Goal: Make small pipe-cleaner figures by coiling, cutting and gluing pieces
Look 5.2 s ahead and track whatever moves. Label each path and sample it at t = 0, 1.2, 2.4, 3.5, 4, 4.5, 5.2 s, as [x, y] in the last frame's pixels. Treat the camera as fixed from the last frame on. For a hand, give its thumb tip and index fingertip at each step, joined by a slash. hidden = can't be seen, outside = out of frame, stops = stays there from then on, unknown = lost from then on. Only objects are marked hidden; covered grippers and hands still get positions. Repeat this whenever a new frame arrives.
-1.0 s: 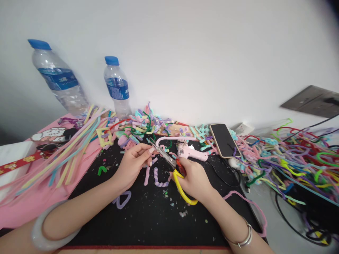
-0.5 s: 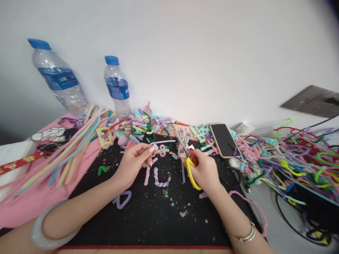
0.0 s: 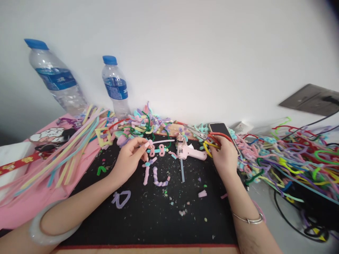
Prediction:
pink hot glue gun: [188, 151] [188, 151] [192, 149] [198, 150] [209, 145] [197, 149] [180, 158]
small pink pipe-cleaner coil: [150, 143] [152, 146] [152, 147] [152, 146] [152, 146] [151, 145] [153, 150]
pastel pipe-cleaner flower: hidden hidden hidden [178, 162] [184, 143] hidden hidden
left hand: [150, 143]/[149, 145] [153, 146]/[151, 147] [154, 148]/[153, 151] [153, 146]/[152, 148] [152, 145]/[152, 147] [151, 145]/[150, 146] [154, 149]/[154, 153]
right hand: [213, 145]/[212, 137] [215, 144]/[212, 136] [195, 154]/[192, 146] [190, 149]/[187, 154] [206, 140]/[200, 142] [193, 152]/[191, 156] [179, 166]/[183, 173]

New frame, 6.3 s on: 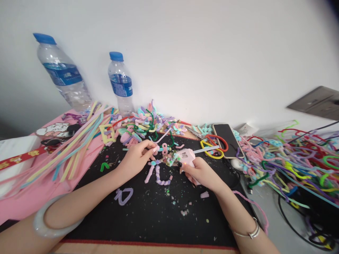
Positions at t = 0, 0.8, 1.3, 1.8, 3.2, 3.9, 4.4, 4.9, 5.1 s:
pink hot glue gun: [186, 158] [186, 158] [186, 160] [191, 154] [189, 151] [196, 154] stops
right hand: [182, 165]/[189, 176] [182, 166]/[189, 176] [183, 168]/[190, 174] [186, 162]/[195, 172] [192, 157]/[190, 148] [171, 153]/[167, 151] [164, 150]/[160, 151] stops

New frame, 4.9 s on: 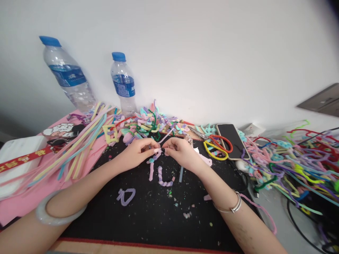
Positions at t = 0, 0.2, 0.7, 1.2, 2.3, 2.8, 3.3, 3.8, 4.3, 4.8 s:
left hand: [159, 150]/[158, 152] [159, 150]/[158, 152] [157, 144]/[157, 148] [158, 145]/[157, 149] [157, 147]/[155, 150] [156, 142]/[157, 149] [155, 142]/[156, 149] [156, 141]/[158, 148] [155, 142]/[154, 146] [155, 160]/[154, 157]

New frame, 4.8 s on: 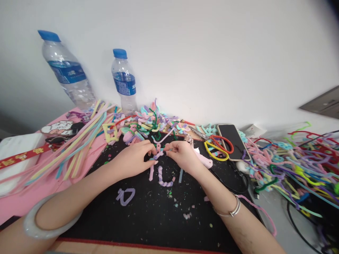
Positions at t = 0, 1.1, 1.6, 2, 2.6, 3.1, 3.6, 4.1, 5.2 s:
pink T-shaped twisted pipe-cleaner piece: [152, 169] [151, 170] [151, 162] [150, 161] [150, 158] [152, 156] stops
left hand: [156, 160]/[155, 156] [161, 160]/[159, 159] [161, 155]/[159, 154] [162, 153]/[160, 152] [163, 150]/[158, 148] [161, 147]/[157, 146] [161, 147]/[157, 146] [160, 146]/[156, 144] [162, 151]/[158, 147]
right hand: [168, 153]/[163, 152] [169, 156]/[167, 154] [170, 152]/[166, 152] [170, 151]/[165, 151] [169, 151]/[164, 152] [171, 144]/[170, 149] [169, 148]/[169, 155] [169, 147]/[166, 152] [170, 151]/[166, 155]

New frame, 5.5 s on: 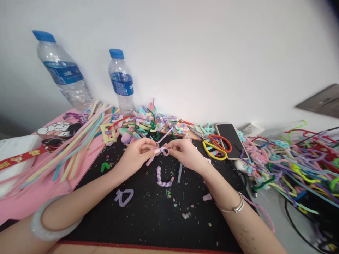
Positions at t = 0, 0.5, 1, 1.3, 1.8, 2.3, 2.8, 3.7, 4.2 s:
pink T-shaped twisted pipe-cleaner piece: [151, 159] [151, 162] [150, 167] [150, 167] [150, 167] hidden hidden hidden hidden
left hand: [160, 150]/[157, 146] [160, 154]/[157, 155] [143, 134]/[142, 139] [135, 140]/[135, 142] [143, 146]/[142, 148] [168, 164]/[167, 164] [166, 166]/[165, 174] [160, 168]/[161, 175] [166, 163]/[163, 177]
right hand: [169, 150]/[165, 155] [173, 149]/[170, 147] [183, 139]/[180, 141] [186, 136]/[183, 138] [185, 141]/[182, 144] [176, 163]/[181, 174] [176, 167]/[173, 171] [171, 168]/[171, 176] [174, 167]/[173, 176]

